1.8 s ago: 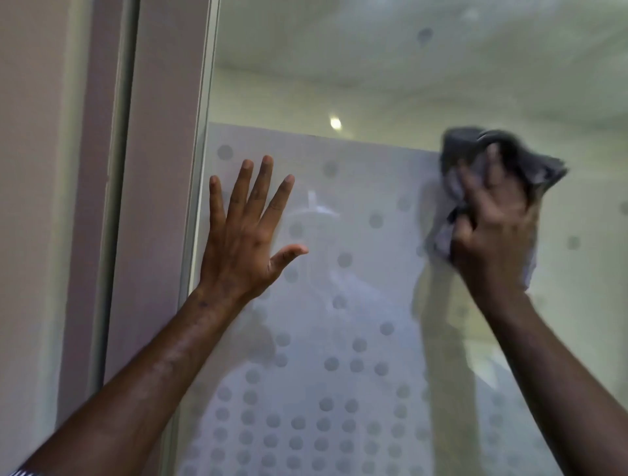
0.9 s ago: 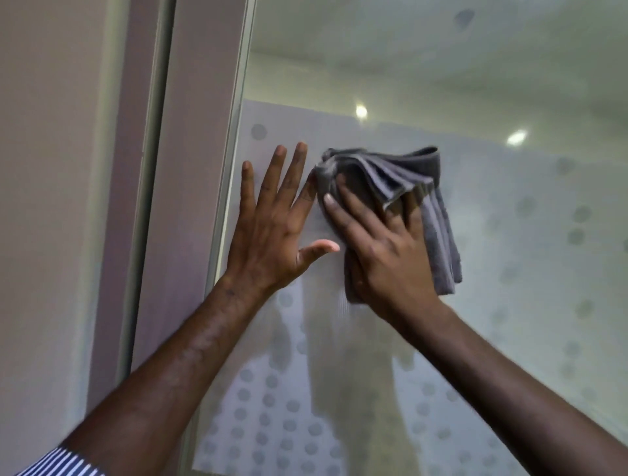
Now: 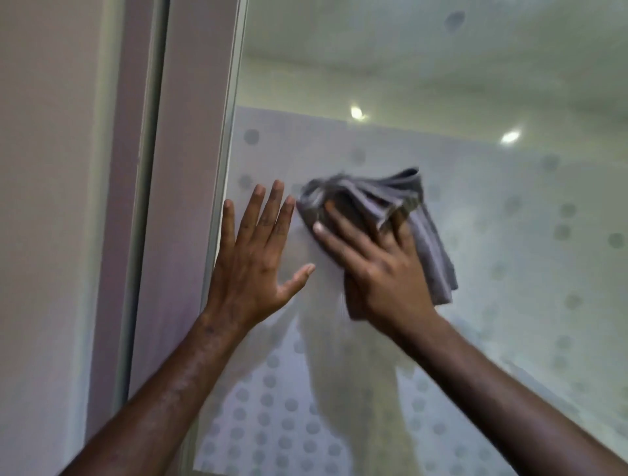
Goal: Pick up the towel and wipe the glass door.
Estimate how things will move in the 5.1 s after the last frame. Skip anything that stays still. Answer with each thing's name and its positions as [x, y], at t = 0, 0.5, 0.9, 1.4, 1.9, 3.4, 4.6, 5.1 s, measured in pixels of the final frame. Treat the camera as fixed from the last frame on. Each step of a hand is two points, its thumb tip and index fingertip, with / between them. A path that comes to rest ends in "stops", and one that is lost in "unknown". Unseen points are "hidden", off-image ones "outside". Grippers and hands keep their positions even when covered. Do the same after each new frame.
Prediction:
gray towel: [385, 228] [376, 212] [420, 151] [408, 171] [370, 224] [416, 291] [501, 230] [453, 227]
left hand: [309, 258]/[284, 196] [297, 278]/[274, 218] [296, 281]/[272, 219] [296, 279]/[271, 218] [298, 278]/[272, 217] [294, 278]/[271, 218] stops
right hand: [351, 261]/[326, 216] [352, 251]/[319, 209] [400, 186]/[369, 145] [395, 210]/[359, 163] [332, 252]/[320, 212] [400, 311]/[372, 273] [468, 252]/[462, 205] [402, 236]/[403, 204]

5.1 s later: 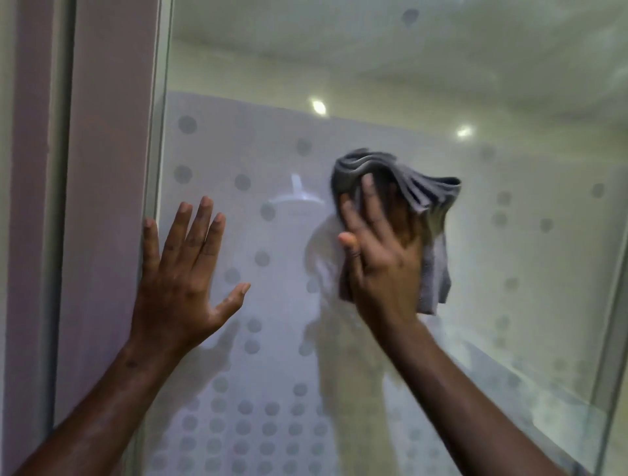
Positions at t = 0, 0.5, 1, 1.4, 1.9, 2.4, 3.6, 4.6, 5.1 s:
gray towel: [396, 216] [446, 177] [552, 162] [353, 260] [404, 295] [469, 410] [472, 135] [575, 224] [396, 324]
left hand: [240, 274]/[212, 212] [240, 275]/[212, 213] [239, 273]/[213, 214] [241, 272]/[212, 212] [238, 274]/[212, 214] [239, 273]/[213, 213] [224, 269]/[212, 215] stops
right hand: [347, 227]/[349, 195] [405, 188]/[402, 162] [506, 166]/[531, 128] [311, 299]/[301, 256] [382, 325]/[361, 288] [424, 420]/[429, 383] [423, 151]/[436, 100] [534, 234]/[555, 194] [361, 366]/[347, 315]

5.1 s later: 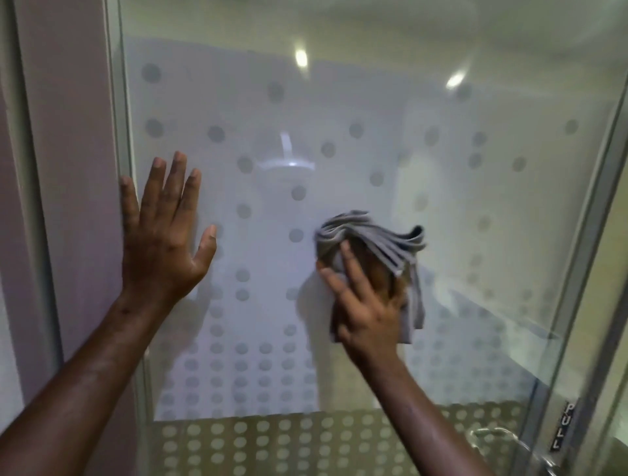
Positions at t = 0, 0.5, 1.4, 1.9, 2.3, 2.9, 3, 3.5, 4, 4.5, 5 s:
gray towel: [375, 265] [262, 366] [317, 460] outside outside outside outside outside outside outside outside
left hand: [207, 223]/[187, 169] [208, 240]/[193, 190] [297, 463]/[312, 435] outside/[272, 442] outside outside outside outside outside outside outside
right hand: [344, 305]/[328, 260] [267, 414]/[222, 399] [344, 408]/[297, 421] outside/[329, 438] outside outside outside outside outside outside outside

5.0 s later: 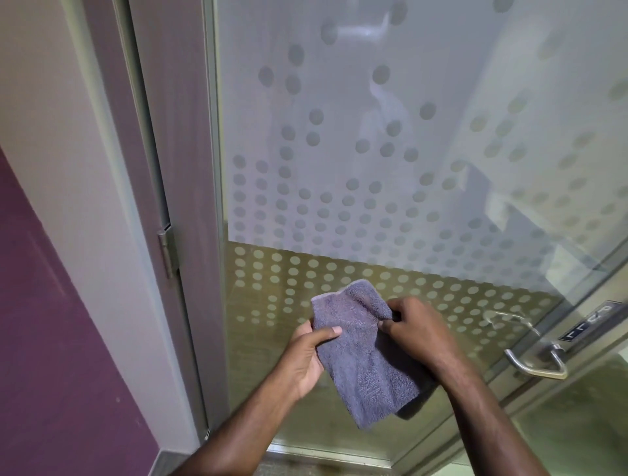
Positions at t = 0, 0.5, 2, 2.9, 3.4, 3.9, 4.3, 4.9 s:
gray towel: [365, 353] [368, 353] [376, 320] [361, 326] [397, 347] [538, 402] outside outside
left hand: [344, 331]/[342, 313] [311, 350]/[312, 355] [326, 277]/[350, 272] [339, 316]/[344, 292] [355, 303]/[386, 335] [519, 372]/[504, 341] outside outside
right hand: [383, 324]/[394, 331] [366, 323]/[369, 331] [415, 311]/[432, 316] [387, 338]/[394, 309] [440, 381]/[430, 348] [610, 473]/[627, 439] outside outside

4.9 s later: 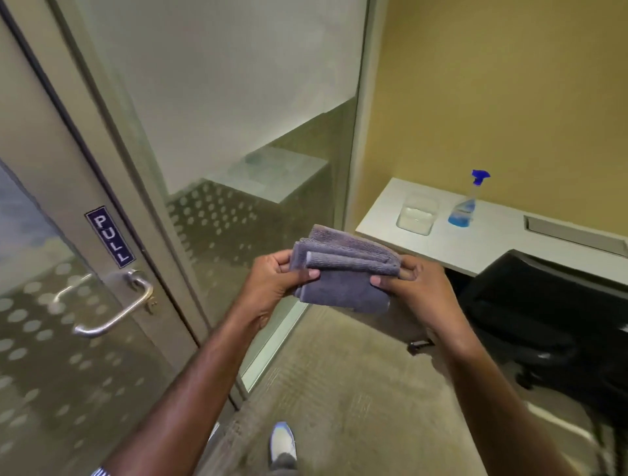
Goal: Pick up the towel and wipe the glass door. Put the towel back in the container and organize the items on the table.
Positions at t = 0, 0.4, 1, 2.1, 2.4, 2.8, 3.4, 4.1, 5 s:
gray towel: [343, 270] [383, 228] [415, 198] [423, 218] [417, 226] [415, 234] [412, 238] [415, 242] [415, 242]
left hand: [317, 279]/[316, 263] [360, 215]/[357, 211] [392, 178]/[391, 177] [414, 193]/[409, 189] [412, 198]/[407, 198] [410, 204]/[397, 204] [413, 203]/[407, 197] [419, 199]/[412, 196] [473, 197]/[471, 195]
right hand: [370, 280]/[373, 258] [405, 213]/[408, 211] [433, 181]/[436, 180] [443, 197]/[443, 201] [437, 204]/[439, 209] [435, 207]/[439, 210] [433, 211]/[434, 215] [435, 199]/[443, 201] [471, 187]/[474, 187]

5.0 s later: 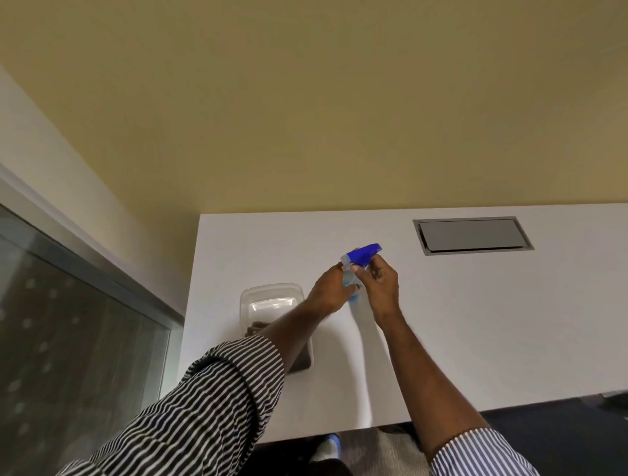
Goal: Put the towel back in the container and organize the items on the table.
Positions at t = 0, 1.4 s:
spray bottle with blue trigger: [355, 274] [280, 288]
left hand: [361, 283]/[353, 266] [277, 290]/[272, 279]
right hand: [353, 268]/[357, 262] [274, 276]/[279, 270]

